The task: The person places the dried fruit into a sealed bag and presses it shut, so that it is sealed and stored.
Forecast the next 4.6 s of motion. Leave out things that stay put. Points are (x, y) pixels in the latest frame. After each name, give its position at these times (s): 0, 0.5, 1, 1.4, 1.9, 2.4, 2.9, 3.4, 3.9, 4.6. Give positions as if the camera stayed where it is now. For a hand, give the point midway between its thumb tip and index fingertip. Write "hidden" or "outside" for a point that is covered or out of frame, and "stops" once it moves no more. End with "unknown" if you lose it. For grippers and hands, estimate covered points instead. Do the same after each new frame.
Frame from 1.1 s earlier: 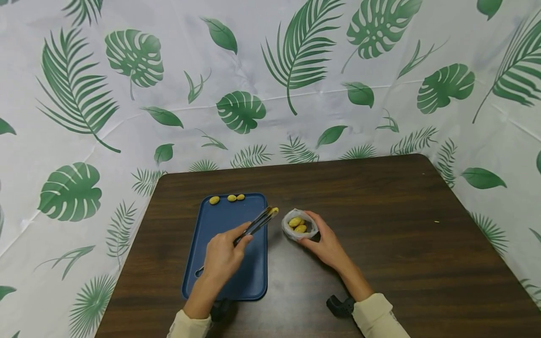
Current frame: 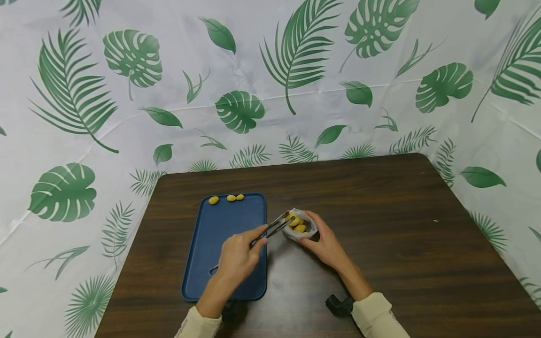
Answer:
metal tongs: (258, 238) (261, 236) (254, 230) (242, 230) (232, 228) (224, 227) (217, 226) (212, 225) (207, 223) (201, 220)
left hand: (271, 233) (275, 231) (266, 226) (255, 224) (244, 221) (235, 221) (227, 221) (222, 220) (216, 217) (209, 215)

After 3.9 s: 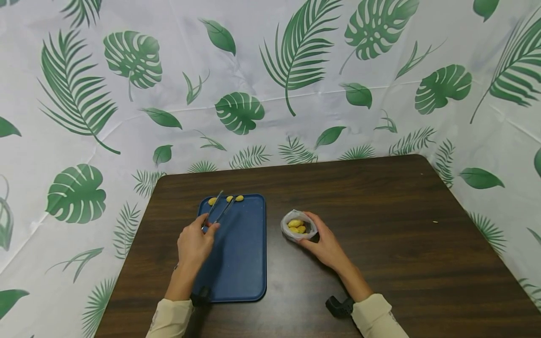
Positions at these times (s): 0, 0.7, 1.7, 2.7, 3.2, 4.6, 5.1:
metal tongs: (207, 223) (201, 221) (197, 223) (194, 225) (195, 226) (200, 228) (206, 227)
yellow dried fruit: (212, 201) (212, 201) (212, 201) (212, 200) (213, 199) (219, 198) (227, 197)
left hand: (216, 218) (209, 216) (204, 217) (201, 219) (202, 220) (207, 222) (213, 221)

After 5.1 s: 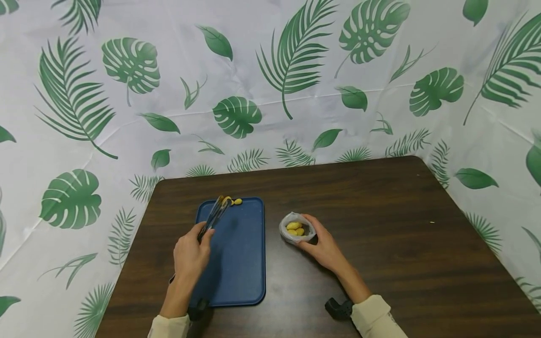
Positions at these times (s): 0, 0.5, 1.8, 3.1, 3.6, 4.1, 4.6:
metal tongs: (205, 231) (211, 231) (225, 233) (241, 239) (248, 241) (254, 242) (260, 242)
yellow dried fruit: (226, 201) (234, 202) (251, 206) (272, 215) (280, 217) (286, 219) (291, 221)
left hand: (212, 225) (220, 226) (235, 230) (252, 235) (259, 237) (266, 238) (273, 238)

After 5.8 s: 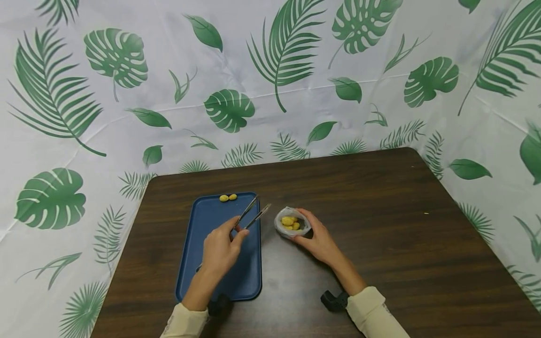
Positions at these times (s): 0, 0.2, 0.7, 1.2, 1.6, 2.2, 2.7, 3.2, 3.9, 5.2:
metal tongs: (237, 227) (232, 226) (227, 226) (221, 225) (218, 223) (212, 222) (207, 221) (205, 221) (205, 220) (201, 225)
left hand: (249, 224) (244, 224) (239, 223) (233, 220) (229, 218) (223, 215) (218, 213) (215, 212) (214, 214) (209, 217)

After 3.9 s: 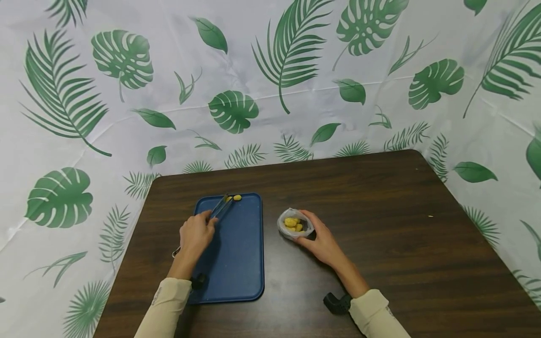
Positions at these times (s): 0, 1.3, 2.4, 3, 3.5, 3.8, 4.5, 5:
metal tongs: (208, 221) (204, 226) (208, 229) (212, 231) (215, 233) (217, 234) (228, 237) (237, 237)
yellow dried fruit: (228, 199) (225, 197) (231, 199) (239, 201) (242, 203) (244, 204) (257, 209) (269, 210)
left hand: (217, 214) (212, 218) (216, 222) (222, 225) (224, 226) (227, 228) (238, 231) (248, 231)

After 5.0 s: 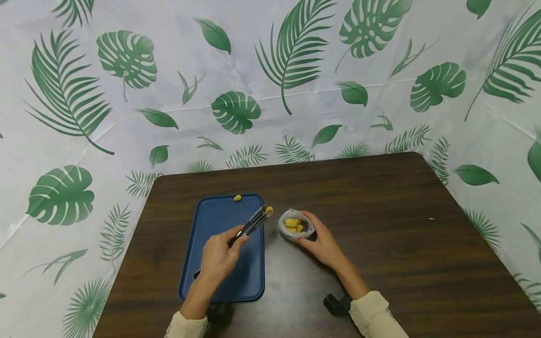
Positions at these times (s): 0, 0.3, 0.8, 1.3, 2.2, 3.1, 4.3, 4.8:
metal tongs: (238, 237) (243, 236) (250, 236) (259, 240) (267, 237) (256, 231) (234, 225) (229, 224)
yellow dried fruit: (270, 210) (275, 211) (283, 212) (292, 218) (299, 216) (295, 221) stops
left hand: (249, 231) (255, 232) (263, 233) (273, 235) (279, 235) (267, 228) (244, 220) (240, 218)

